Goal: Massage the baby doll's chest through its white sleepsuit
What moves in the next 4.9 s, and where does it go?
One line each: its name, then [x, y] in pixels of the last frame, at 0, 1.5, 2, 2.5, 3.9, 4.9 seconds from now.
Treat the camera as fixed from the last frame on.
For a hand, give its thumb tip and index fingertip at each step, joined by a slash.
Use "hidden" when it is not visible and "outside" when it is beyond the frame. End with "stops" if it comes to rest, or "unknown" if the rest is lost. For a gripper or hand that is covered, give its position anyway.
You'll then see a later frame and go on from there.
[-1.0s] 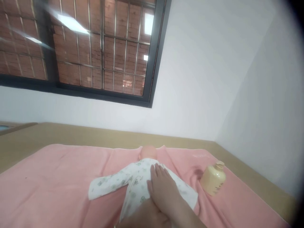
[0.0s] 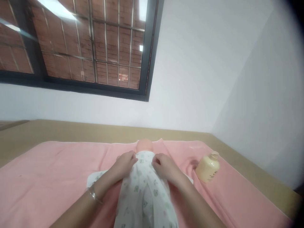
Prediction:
right hand: [157, 162]/[156, 166] [140, 171]/[138, 159] [140, 175]/[135, 165] [146, 164]/[143, 158] [148, 156]/[151, 163] [146, 158]/[150, 162]

